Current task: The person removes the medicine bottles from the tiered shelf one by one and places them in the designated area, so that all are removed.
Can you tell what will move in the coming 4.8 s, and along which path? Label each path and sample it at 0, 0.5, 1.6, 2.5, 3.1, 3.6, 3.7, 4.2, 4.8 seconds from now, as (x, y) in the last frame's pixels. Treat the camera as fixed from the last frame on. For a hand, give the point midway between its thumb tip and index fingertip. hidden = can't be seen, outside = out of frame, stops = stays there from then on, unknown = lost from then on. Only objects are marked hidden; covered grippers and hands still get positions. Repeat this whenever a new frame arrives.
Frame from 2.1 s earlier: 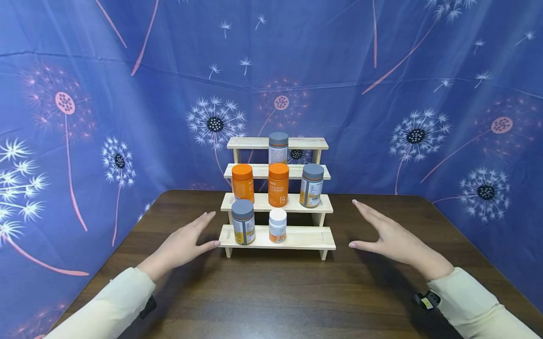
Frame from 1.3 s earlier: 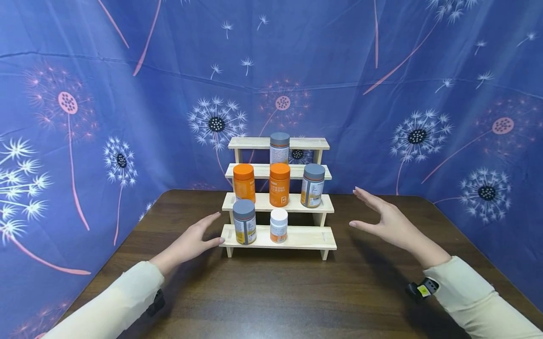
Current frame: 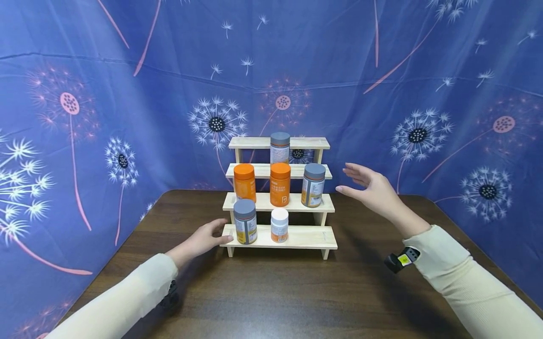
right hand: (347, 175) (342, 169) (326, 153) (307, 139) (296, 136) (288, 137) (288, 137) (286, 140) (285, 146)

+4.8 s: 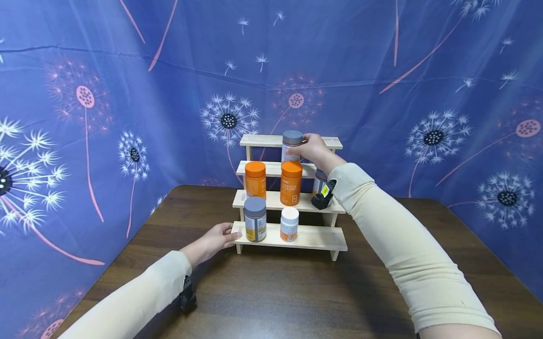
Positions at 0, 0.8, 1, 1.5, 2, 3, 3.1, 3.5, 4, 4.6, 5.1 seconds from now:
gray-capped medicine bottle with white and yellow label: (291, 148) (295, 146) (296, 145) (303, 143) (315, 141) (344, 146) (347, 146) (359, 151) (372, 158) (384, 168) (391, 177)
right hand: (297, 145) (300, 139) (301, 138) (309, 135) (321, 132) (351, 137) (354, 137) (369, 141) (383, 148) (397, 159) (404, 169)

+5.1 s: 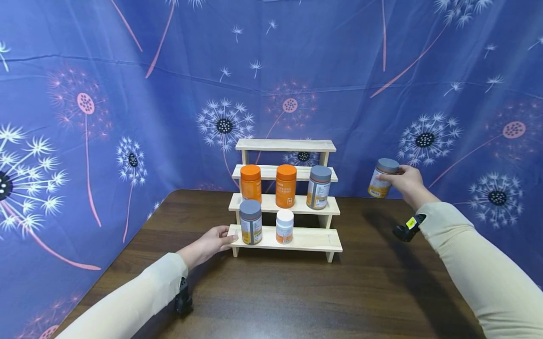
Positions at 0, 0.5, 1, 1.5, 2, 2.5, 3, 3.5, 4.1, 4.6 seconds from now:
gray-capped medicine bottle with white and yellow label: (383, 178) (391, 184) (396, 191) (401, 196) (406, 202) (410, 209) (412, 212) stops
right hand: (395, 170) (402, 177) (410, 184) (415, 190) (420, 198) (423, 204) (426, 207) (431, 210) stops

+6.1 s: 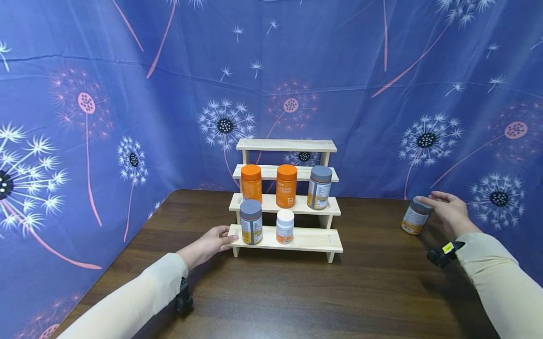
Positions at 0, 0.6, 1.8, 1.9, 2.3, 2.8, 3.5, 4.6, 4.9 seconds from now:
right hand: (435, 193) (438, 186) (422, 176) (420, 176) (414, 180) (403, 182) (393, 180) (377, 175) (371, 175)

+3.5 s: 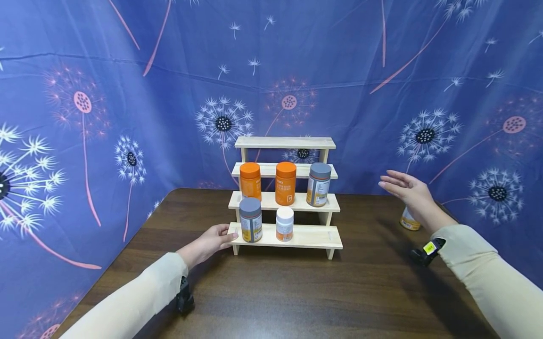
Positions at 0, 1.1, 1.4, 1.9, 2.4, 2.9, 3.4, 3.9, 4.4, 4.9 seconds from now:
right hand: (392, 176) (376, 172) (370, 172) (354, 174) (345, 172) (334, 173) (327, 177) stops

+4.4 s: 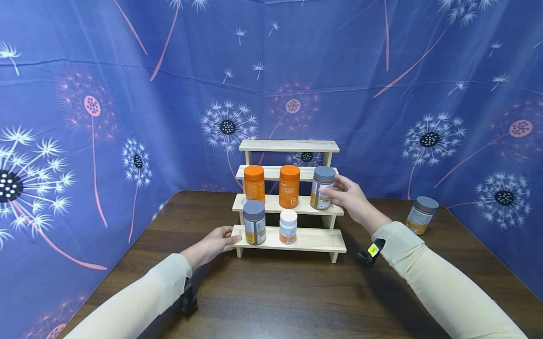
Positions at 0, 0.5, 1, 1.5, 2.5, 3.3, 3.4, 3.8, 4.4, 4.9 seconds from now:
gray-capped medicine bottle with white and yellow label: (322, 188) (325, 189) (331, 187) (332, 186) (350, 186) (359, 189) (360, 189) (364, 191) (369, 194) (373, 197)
right hand: (331, 181) (332, 182) (339, 179) (340, 178) (359, 178) (369, 182) (370, 182) (375, 184) (380, 188) (386, 191)

